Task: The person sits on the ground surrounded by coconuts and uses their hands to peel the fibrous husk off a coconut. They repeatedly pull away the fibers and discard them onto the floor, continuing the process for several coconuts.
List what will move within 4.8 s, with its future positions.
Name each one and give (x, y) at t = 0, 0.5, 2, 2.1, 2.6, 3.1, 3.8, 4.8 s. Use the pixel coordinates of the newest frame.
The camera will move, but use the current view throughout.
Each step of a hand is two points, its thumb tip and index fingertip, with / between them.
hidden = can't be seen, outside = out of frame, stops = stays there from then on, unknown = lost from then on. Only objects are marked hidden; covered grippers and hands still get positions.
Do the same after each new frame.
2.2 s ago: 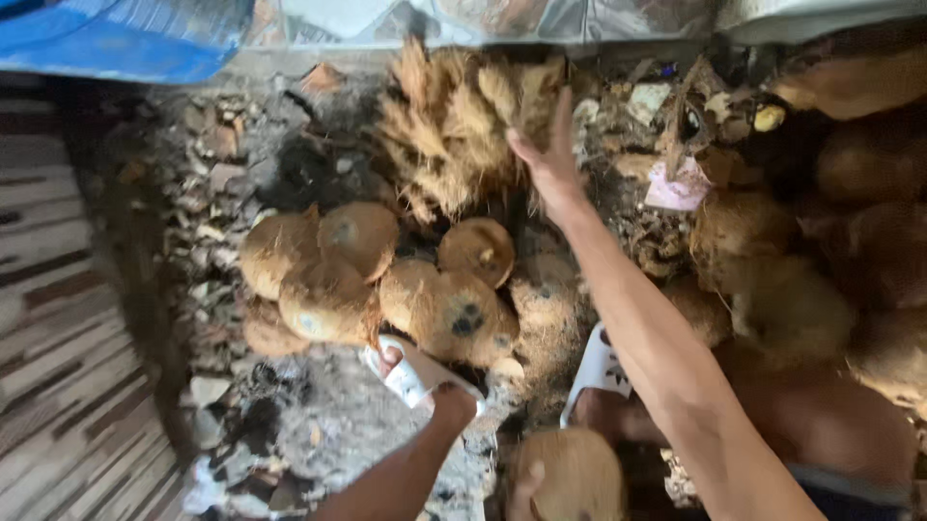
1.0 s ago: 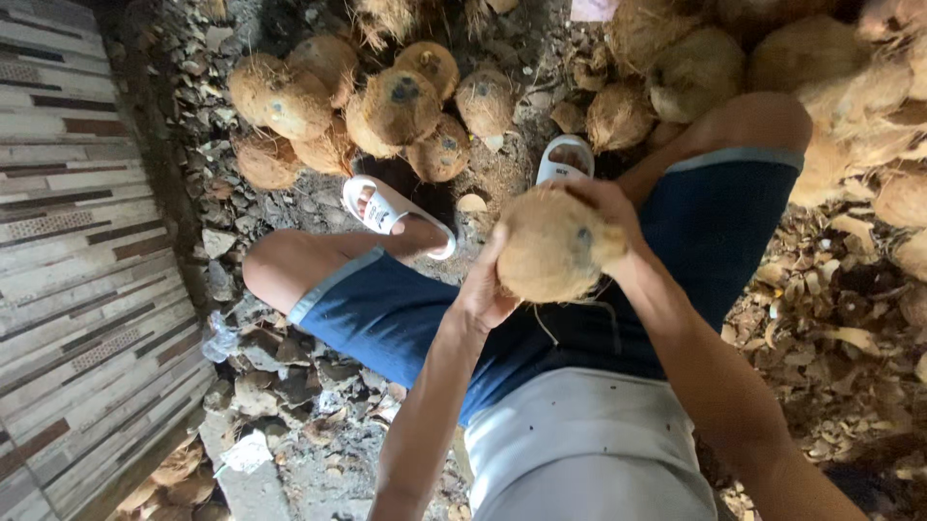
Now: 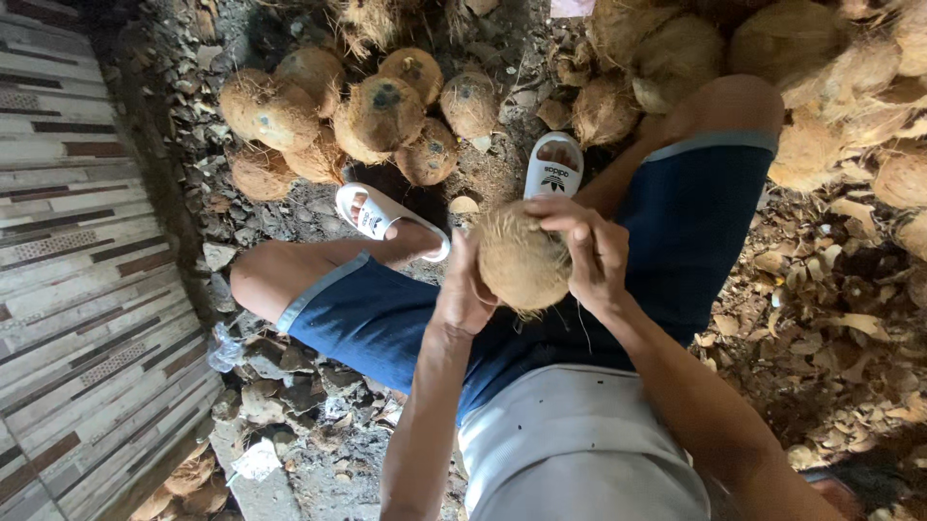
round dehusked coconut: (523, 256) (513, 243) (521, 251) (515, 251) (525, 254) (521, 253) (497, 238) (515, 265)
small tuft of husk fibers: hidden hidden hidden hidden (567, 232) (580, 219) (567, 195) outside
left hand: (470, 227)/(502, 213) (496, 226)/(492, 209) (499, 235)/(496, 212) (496, 234)/(490, 214) (516, 236)/(480, 223) (510, 232)/(472, 213) (471, 231)/(459, 205) (412, 226)/(415, 220)
right hand: (587, 236)/(542, 228) (552, 240)/(538, 211) (574, 215)/(550, 234) (576, 222)/(542, 228) (593, 197)/(573, 226) (612, 180)/(583, 193) (544, 187)/(550, 223) (455, 7)/(453, 9)

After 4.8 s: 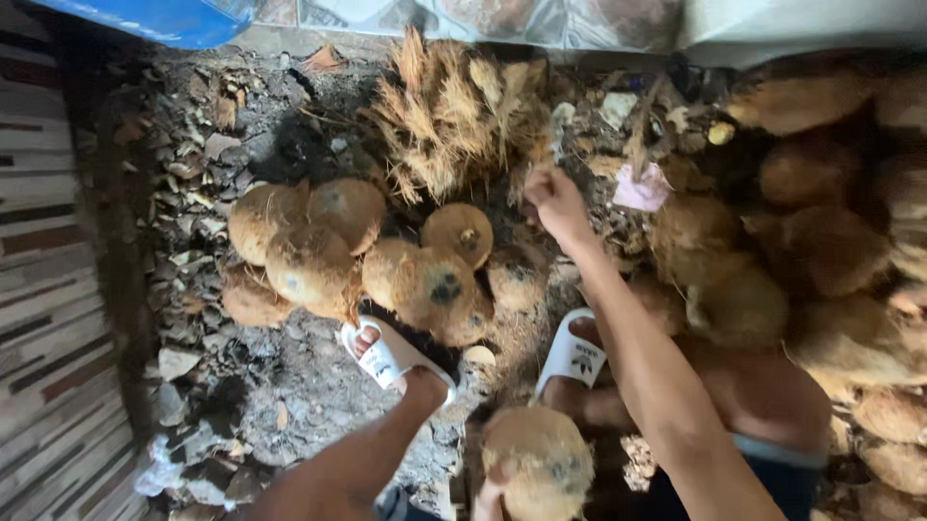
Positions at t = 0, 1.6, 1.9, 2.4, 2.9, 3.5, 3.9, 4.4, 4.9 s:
round dehusked coconut: (537, 463) (509, 429) (510, 416) (538, 327) (512, 335) (509, 331) (507, 329) (509, 329) (500, 329)
left hand: (426, 387)/(430, 378) (476, 428)/(488, 416) (495, 411)/(463, 381) (525, 340)/(497, 318) (510, 344)/(487, 344) (510, 335)/(488, 335) (523, 337)/(491, 335) (516, 337)/(510, 322) (531, 329)/(531, 323)
right hand: (529, 193)/(524, 191) (516, 278)/(541, 222) (537, 448)/(520, 357) (534, 327)/(566, 299) (496, 347)/(531, 311) (496, 335)/(531, 303) (504, 351)/(529, 305) (502, 340)/(519, 317) (571, 390)/(577, 348)

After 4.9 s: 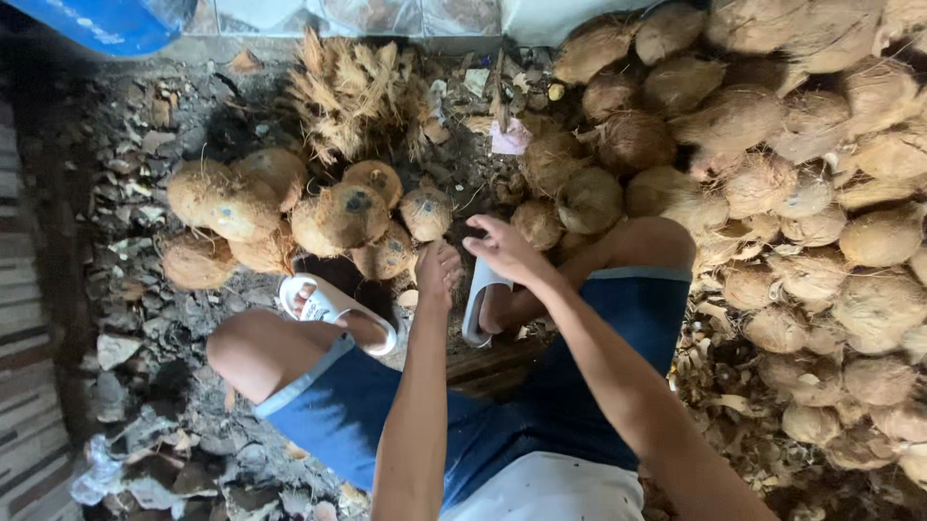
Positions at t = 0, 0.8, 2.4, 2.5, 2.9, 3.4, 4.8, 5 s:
large shaggy pointed coconut: (611, 95) (611, 95) (611, 95) (611, 95) (611, 95) (611, 95) (539, 233) (521, 273)
oblong brown husked coconut: (594, 51) (594, 51) (578, 56) (581, 71) (559, 89) (562, 74) (582, 68) (582, 68)
left hand: (443, 243)/(445, 246) (468, 212)/(465, 222) (504, 154)/(502, 161) (507, 143)/(506, 156) (548, 75)/(550, 89) (533, 72)/(514, 103) (507, 181)/(504, 150) (434, 240)/(440, 263)
right hand: (468, 250)/(470, 228) (561, 121)/(569, 104) (582, 47)/(579, 41) (554, 89)/(571, 59) (540, 106)/(560, 64) (530, 100)/(563, 52) (548, 227)/(565, 204) (548, 261)/(549, 218)

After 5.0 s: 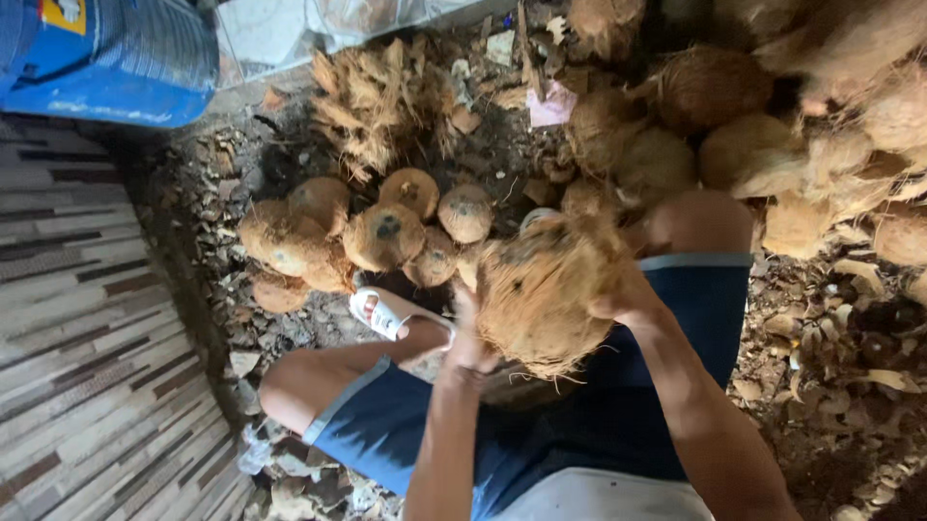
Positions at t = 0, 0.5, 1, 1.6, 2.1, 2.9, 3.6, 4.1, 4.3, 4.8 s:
large shaggy pointed coconut: (550, 294) (531, 336) (523, 369) (531, 379) (529, 382) (507, 368) (519, 369) (518, 370) (521, 368) (511, 371)
left hand: (441, 281)/(470, 283) (454, 385)/(479, 294) (468, 342)/(505, 319) (463, 412)/(506, 326) (478, 373)/(502, 330) (453, 345)/(498, 311) (471, 332)/(505, 309) (477, 340)/(482, 299) (478, 345)/(486, 302) (458, 338)/(499, 307)
right hand: (560, 302)/(563, 245) (546, 331)/(538, 297) (539, 338)/(517, 295) (560, 358)/(537, 303) (562, 363)/(538, 331) (524, 422)/(509, 371) (584, 385)/(550, 363) (551, 396)/(539, 390) (587, 365)/(567, 373) (544, 422)/(515, 372)

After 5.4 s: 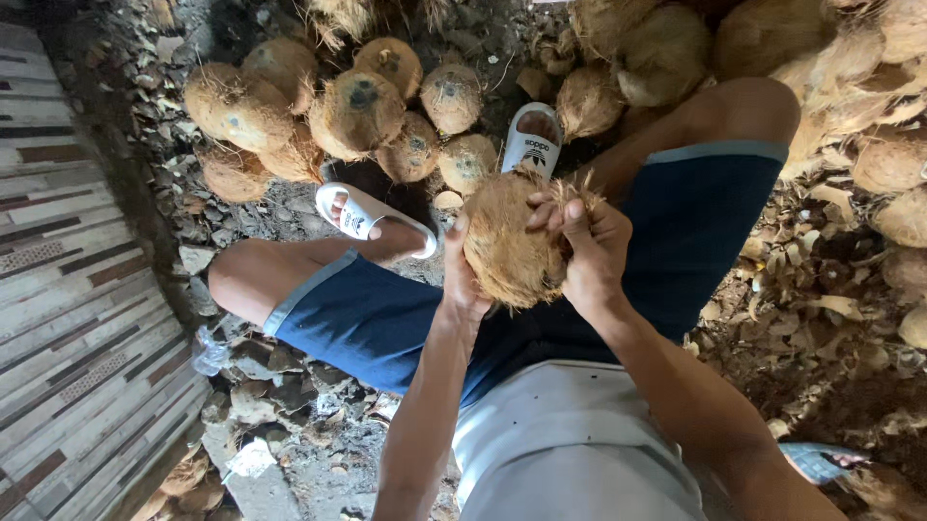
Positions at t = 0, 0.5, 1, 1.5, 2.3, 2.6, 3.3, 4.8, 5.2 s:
large shaggy pointed coconut: (517, 240) (516, 260) (519, 259) (526, 260) (514, 251) (511, 242) (504, 229) (529, 260) (514, 255)
long bunch of husk fibers: (577, 195) (564, 246) (574, 223) (593, 214) (559, 231) (578, 222) (536, 240) (618, 57) (496, 180)
left hand: (468, 207)/(500, 186) (479, 210)/(512, 211) (489, 212)/(516, 211) (504, 212)/(511, 204) (495, 217)/(483, 187) (499, 213)/(471, 187) (476, 200)/(479, 182) (501, 237)/(518, 191) (494, 222)/(493, 194)
right hand: (575, 206)/(551, 238) (567, 261)/(538, 271) (588, 223)/(568, 264) (608, 215)/(591, 252) (560, 248)/(543, 275) (585, 230)/(565, 258) (566, 205)/(542, 227) (592, 83)/(583, 110) (485, 207)/(494, 189)

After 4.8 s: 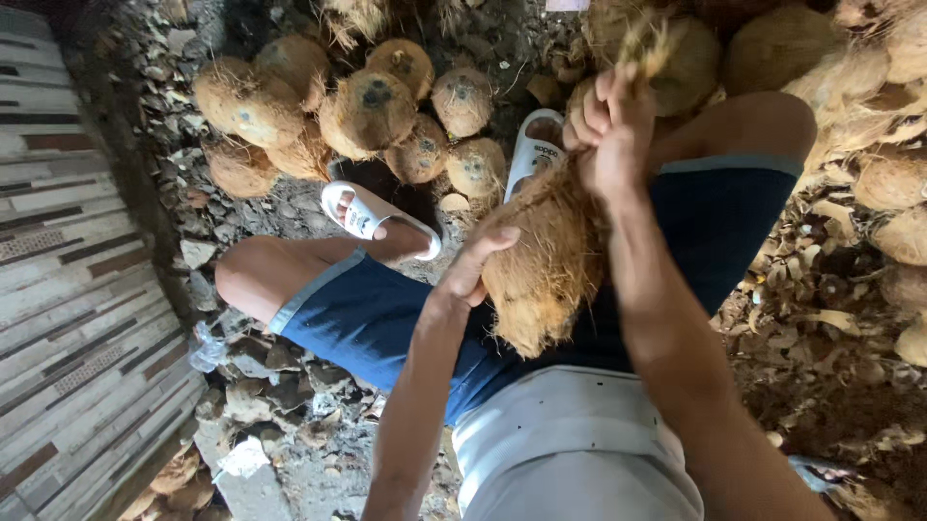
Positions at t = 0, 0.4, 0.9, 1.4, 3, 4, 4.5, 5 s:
large shaggy pointed coconut: (540, 260) (524, 256) (523, 261) (519, 252) (530, 289) (489, 221) (485, 202) (507, 234)
long bunch of husk fibers: (637, 61) (510, 180) (515, 172) (571, 134) outside hidden hidden hidden
left hand: (515, 236)/(530, 192) (507, 222)/(503, 194) (511, 232)/(508, 197) (490, 223)/(491, 199) (432, 244)/(430, 253) (428, 205)/(460, 191) (431, 162)/(469, 176) (456, 209)/(466, 198)
right hand: (611, 86)/(600, 113) (498, 206)/(507, 189) (508, 201)/(511, 195) (583, 123)/(577, 147) outside outside (534, 203)/(511, 134) (560, 248)/(546, 165)

